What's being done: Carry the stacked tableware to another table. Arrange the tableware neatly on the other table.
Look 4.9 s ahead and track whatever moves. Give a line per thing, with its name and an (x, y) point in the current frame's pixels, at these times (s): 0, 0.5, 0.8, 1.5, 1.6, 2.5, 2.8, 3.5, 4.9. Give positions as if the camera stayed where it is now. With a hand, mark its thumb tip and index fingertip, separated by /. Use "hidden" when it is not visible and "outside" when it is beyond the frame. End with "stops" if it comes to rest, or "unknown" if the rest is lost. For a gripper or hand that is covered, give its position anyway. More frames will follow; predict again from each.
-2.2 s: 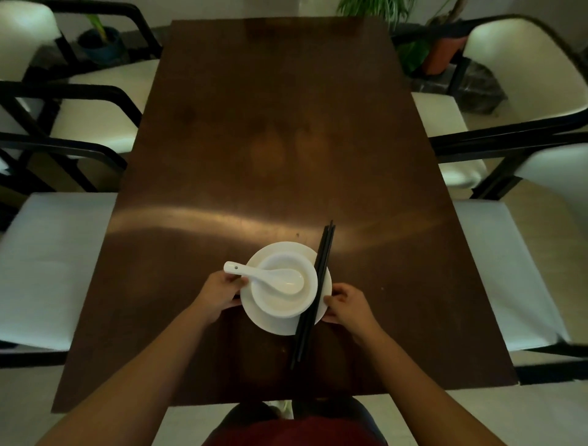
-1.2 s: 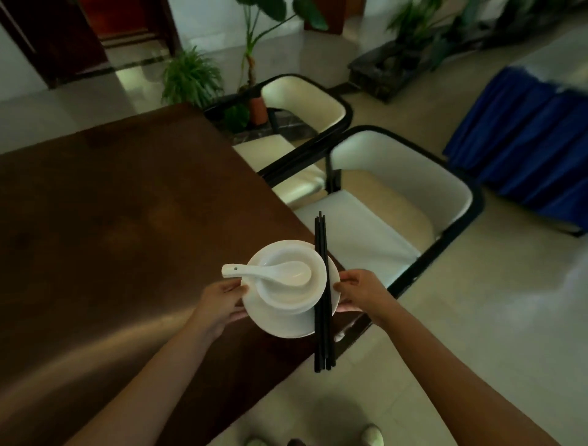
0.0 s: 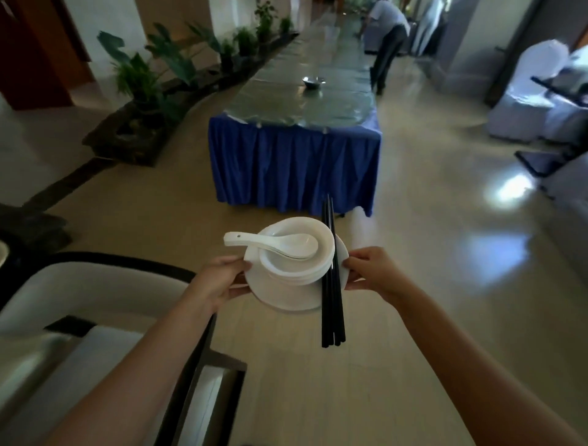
stack of white plates: (296, 269) (366, 191) (391, 151) (405, 103) (406, 99) (385, 70) (375, 68) (350, 66) (333, 96)
stack of small white bowls: (297, 249) (369, 174) (394, 136) (407, 90) (409, 87) (386, 61) (376, 59) (350, 58) (333, 90)
nested white ceramic spoons: (277, 244) (357, 167) (385, 130) (401, 84) (403, 81) (382, 59) (372, 57) (348, 58) (332, 91)
bundle of black chopsticks: (332, 272) (390, 197) (411, 156) (418, 106) (419, 102) (391, 71) (380, 69) (350, 66) (333, 96)
left hand: (252, 262)/(258, 258) (333, 187)/(338, 184) (360, 153)/(363, 153) (382, 104)/(386, 101) (384, 101)/(387, 99) (370, 80)/(373, 76) (362, 73)/(363, 71) (345, 71)/(343, 71) (332, 100)/(331, 103)
right hand: (344, 266)/(338, 268) (399, 190)/(396, 192) (417, 152)/(414, 155) (425, 103)/(421, 107) (425, 101)/(421, 104) (395, 73)/(395, 74) (382, 68)/(380, 70) (349, 64)/(349, 65) (332, 95)/(330, 98)

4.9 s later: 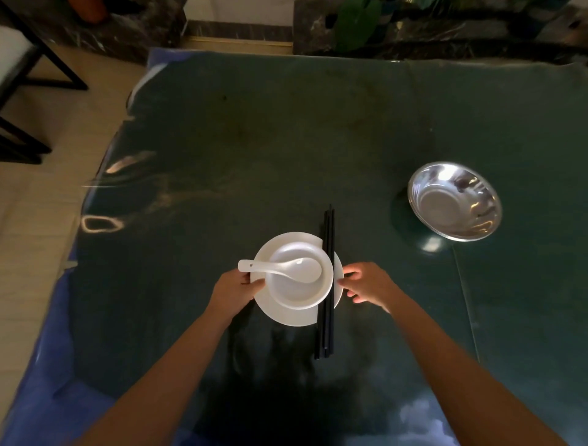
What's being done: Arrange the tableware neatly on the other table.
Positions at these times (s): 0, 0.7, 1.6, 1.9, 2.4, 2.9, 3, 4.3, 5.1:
bundle of black chopsticks: (327, 282) (327, 282) (331, 242) (219, 215) (179, 211) (177, 211) (178, 212) (171, 212) (171, 212)
left hand: (262, 280)/(262, 277) (305, 332)/(314, 335) (310, 304)/(324, 300) (204, 271)/(214, 266) (172, 253)/(171, 253) (175, 254)/(165, 244) (177, 257)/(164, 243) (241, 245)/(241, 234) (251, 267)/(261, 267)
right hand: (342, 279)/(339, 273) (323, 224)/(327, 227) (337, 174)/(340, 172) (231, 159)/(237, 152) (182, 169)/(185, 164) (185, 165)/(192, 167) (186, 166)/(194, 167) (271, 221)/(265, 219) (306, 258)/(302, 249)

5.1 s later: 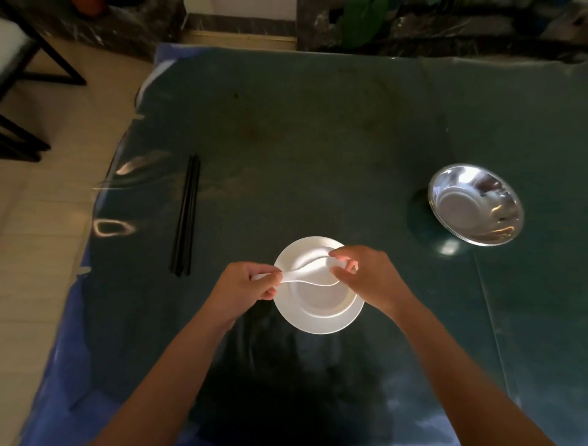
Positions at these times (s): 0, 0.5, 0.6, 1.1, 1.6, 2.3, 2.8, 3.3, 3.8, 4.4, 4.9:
stack of small white bowls: (323, 284) (323, 284) (323, 284) (323, 284) (323, 284) (324, 281) (320, 260) (295, 200) stops
nested white ceramic spoons: (303, 274) (259, 210) (247, 202) (239, 196) stops
left hand: (277, 276)/(286, 276) (233, 234)/(240, 228) (229, 228)/(234, 221) (231, 219)/(240, 221) (235, 220)/(224, 209) (304, 285)/(296, 250) (299, 267)/(292, 231) (275, 204)/(270, 184) (273, 205)/(261, 181) (285, 304)/(282, 276) (293, 299)/(288, 274)
right hand: (333, 266)/(327, 256) (270, 190)/(265, 187) (256, 182)/(251, 179) (241, 176)/(238, 175) (261, 178)/(260, 174) (348, 272)/(344, 250) (353, 252)/(334, 240) (320, 190)/(308, 183) (317, 191)/(313, 182) (352, 295)/(350, 267) (363, 293)/(360, 268)

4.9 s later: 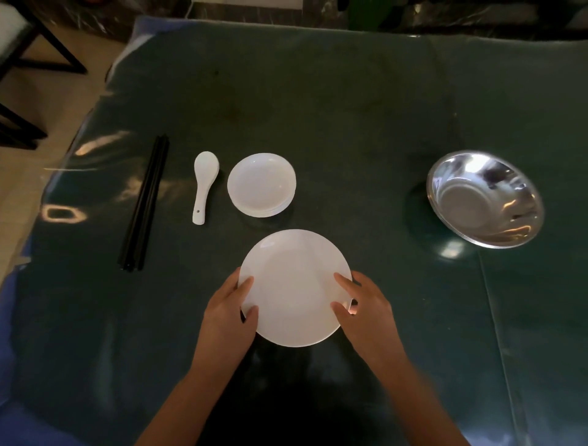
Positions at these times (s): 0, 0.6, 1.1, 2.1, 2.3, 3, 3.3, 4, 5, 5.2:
stack of white plates: (295, 288) (359, 209) (360, 207) (358, 194) (359, 194) (355, 175) stops
stack of small white bowls: (262, 185) (262, 185) (262, 185) (262, 185) (262, 185) (262, 185) (261, 183) (260, 168) (253, 160) (253, 160)
left hand: (255, 305)/(252, 274) (325, 220)/(321, 197) (345, 258)/(354, 240) (344, 231)/(346, 227) (343, 235)/(345, 226) (305, 224)/(308, 199) (244, 216)/(247, 206) (241, 204)/(246, 194) (193, 229)/(200, 220) (194, 228)/(201, 220)
right hand: (339, 301)/(339, 271) (395, 221)/(394, 201) (389, 244)/(395, 225) (380, 233)/(376, 227) (379, 232)/(376, 227) (337, 220)/(336, 200) (281, 224)/(274, 205) (278, 205)/(275, 187) (200, 160)/(192, 148) (210, 153)/(201, 145)

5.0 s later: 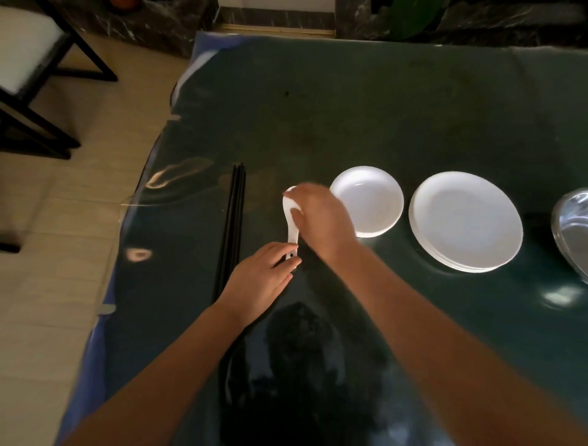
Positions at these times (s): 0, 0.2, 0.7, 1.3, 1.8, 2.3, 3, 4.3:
nested white ceramic spoons: (292, 221) (295, 217) (294, 197) (293, 184) (289, 183) stops
bundle of black chopsticks: (230, 241) (230, 241) (230, 241) (230, 241) (230, 241) (231, 244) (228, 239) (233, 215)
left hand: (287, 274)/(294, 264) (285, 271)/(294, 264) (284, 247)/(293, 239) (284, 237)/(293, 226) (270, 253)/(276, 218) (238, 330)/(256, 281) (234, 309)/(243, 259) (236, 274)/(242, 249)
right hand: (299, 200)/(288, 185) (301, 188)/(288, 178) (298, 167)/(289, 167) (296, 160)/(289, 159) (280, 153)/(278, 142) (220, 230)/(213, 197) (218, 221)/(221, 184) (225, 195)/(224, 166)

